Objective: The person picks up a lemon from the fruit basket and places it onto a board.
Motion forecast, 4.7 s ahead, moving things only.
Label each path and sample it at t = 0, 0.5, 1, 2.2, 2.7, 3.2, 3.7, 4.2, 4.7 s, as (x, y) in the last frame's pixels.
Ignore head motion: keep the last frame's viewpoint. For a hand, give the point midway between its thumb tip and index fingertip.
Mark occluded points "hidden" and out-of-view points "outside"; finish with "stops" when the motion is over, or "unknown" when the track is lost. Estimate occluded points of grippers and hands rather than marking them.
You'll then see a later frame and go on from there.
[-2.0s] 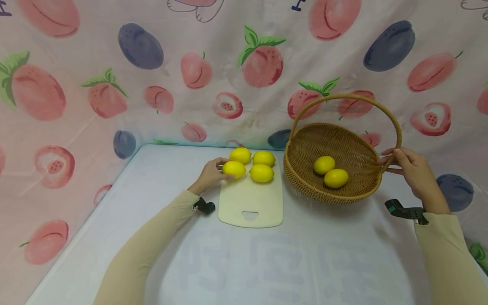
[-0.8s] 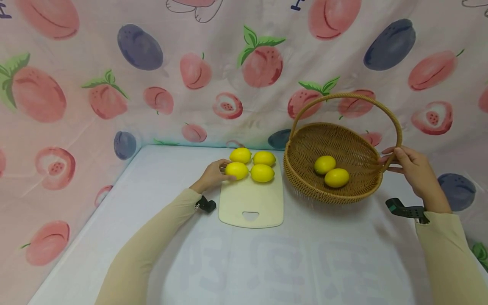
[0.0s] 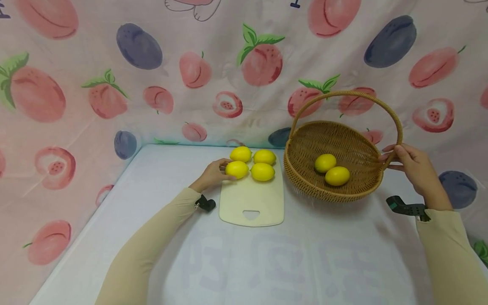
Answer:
left hand: (236, 169) (236, 168) (238, 168) (232, 161) (232, 147) (253, 134) (282, 136) (314, 140) (338, 141)

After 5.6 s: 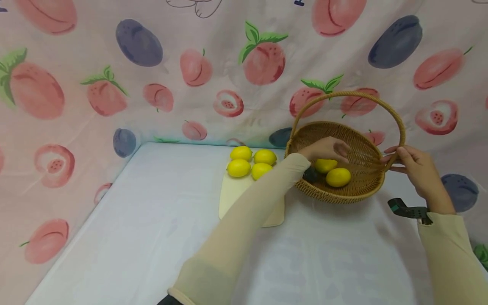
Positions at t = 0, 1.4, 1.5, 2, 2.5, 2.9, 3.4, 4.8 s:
yellow lemon: (338, 177) (340, 180) (340, 180) (341, 183) (342, 187) (342, 187) (341, 188) (346, 182)
left hand: (350, 157) (341, 174) (341, 175) (342, 179) (345, 183) (345, 185) (340, 189) (348, 181)

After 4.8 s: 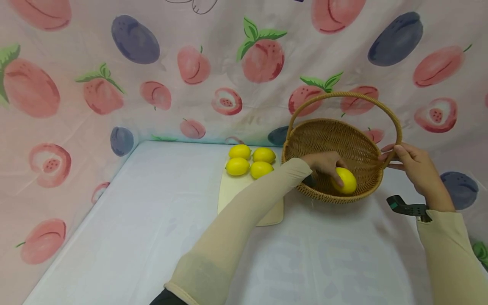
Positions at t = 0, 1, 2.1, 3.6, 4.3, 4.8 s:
yellow lemon: (345, 180) (347, 149) (299, 150) (262, 184) (259, 190) (256, 191)
left hand: (347, 180) (349, 148) (301, 149) (264, 182) (261, 188) (257, 189)

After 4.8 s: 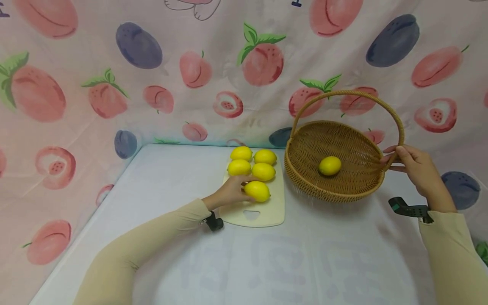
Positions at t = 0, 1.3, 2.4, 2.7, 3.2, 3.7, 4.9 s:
left hand: (259, 190) (259, 187) (258, 184) (256, 178) (275, 152) (322, 139) (341, 149)

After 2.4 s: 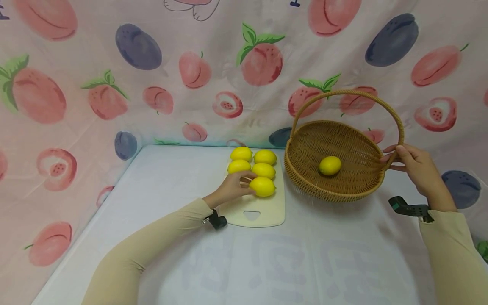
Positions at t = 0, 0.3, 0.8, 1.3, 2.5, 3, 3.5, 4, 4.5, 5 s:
yellow lemon: (330, 165) (330, 165) (330, 165) (330, 165) (330, 165) (331, 165) (333, 167) (338, 175) (336, 181) (335, 181)
left hand: (258, 184) (256, 178) (275, 152) (322, 139) (341, 149) (337, 157) (334, 163) (339, 171) (337, 177) (336, 178)

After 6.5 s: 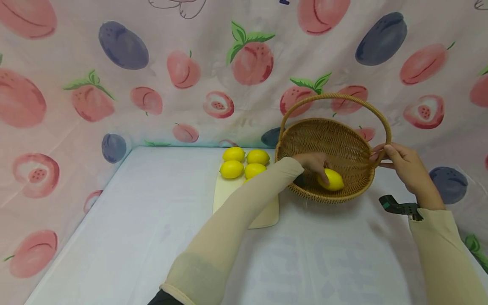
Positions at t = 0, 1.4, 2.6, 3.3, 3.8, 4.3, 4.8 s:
yellow lemon: (331, 180) (341, 143) (269, 161) (230, 175) (226, 184) (226, 188) (225, 190)
left hand: (332, 178) (341, 141) (270, 160) (231, 173) (227, 182) (227, 187) (224, 190)

